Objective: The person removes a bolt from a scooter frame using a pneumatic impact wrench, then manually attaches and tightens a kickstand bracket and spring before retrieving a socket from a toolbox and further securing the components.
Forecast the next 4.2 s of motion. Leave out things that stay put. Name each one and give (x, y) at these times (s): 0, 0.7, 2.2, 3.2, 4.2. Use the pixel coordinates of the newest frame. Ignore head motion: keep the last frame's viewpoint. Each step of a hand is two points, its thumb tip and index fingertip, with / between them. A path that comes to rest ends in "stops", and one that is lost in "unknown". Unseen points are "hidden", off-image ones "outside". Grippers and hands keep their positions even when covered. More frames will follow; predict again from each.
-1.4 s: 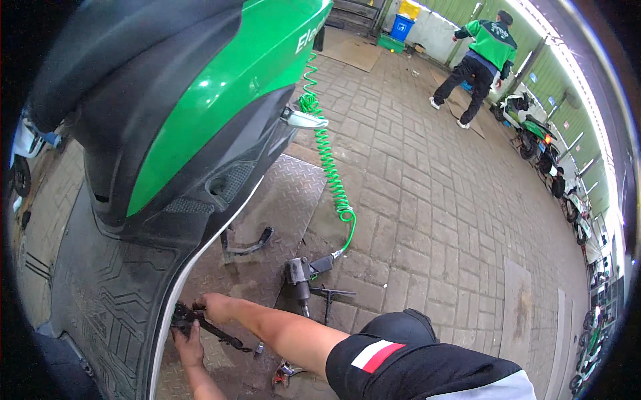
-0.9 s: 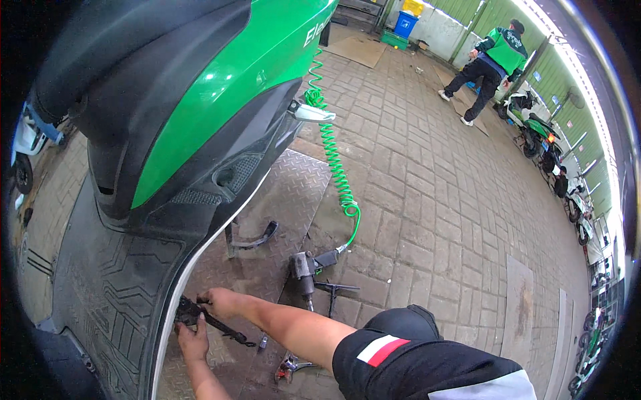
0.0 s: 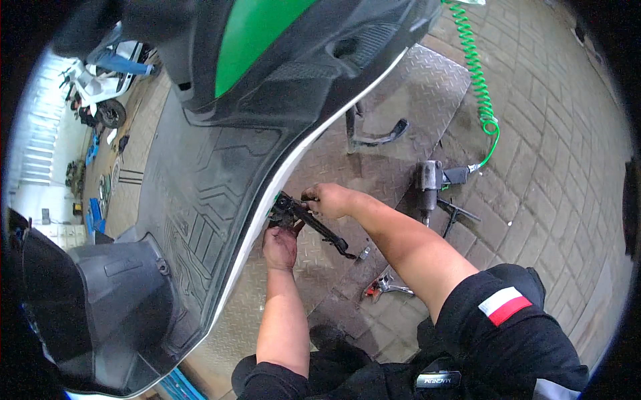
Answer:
black T-handle wrench: (453, 216) (453, 216) (451, 224) (452, 184) (488, 197)
small black kickstand spring: (309, 199) (301, 203) (319, 256) (305, 250) (296, 357)
left hand: (275, 227)/(283, 205) (280, 227)/(275, 200) (324, 260)/(319, 255) (310, 256)/(307, 246) (306, 368)/(303, 352)
right hand: (305, 204)/(304, 199) (305, 210)/(300, 205) (446, 233)/(460, 243) (452, 201)/(449, 202) (480, 291)/(482, 287)

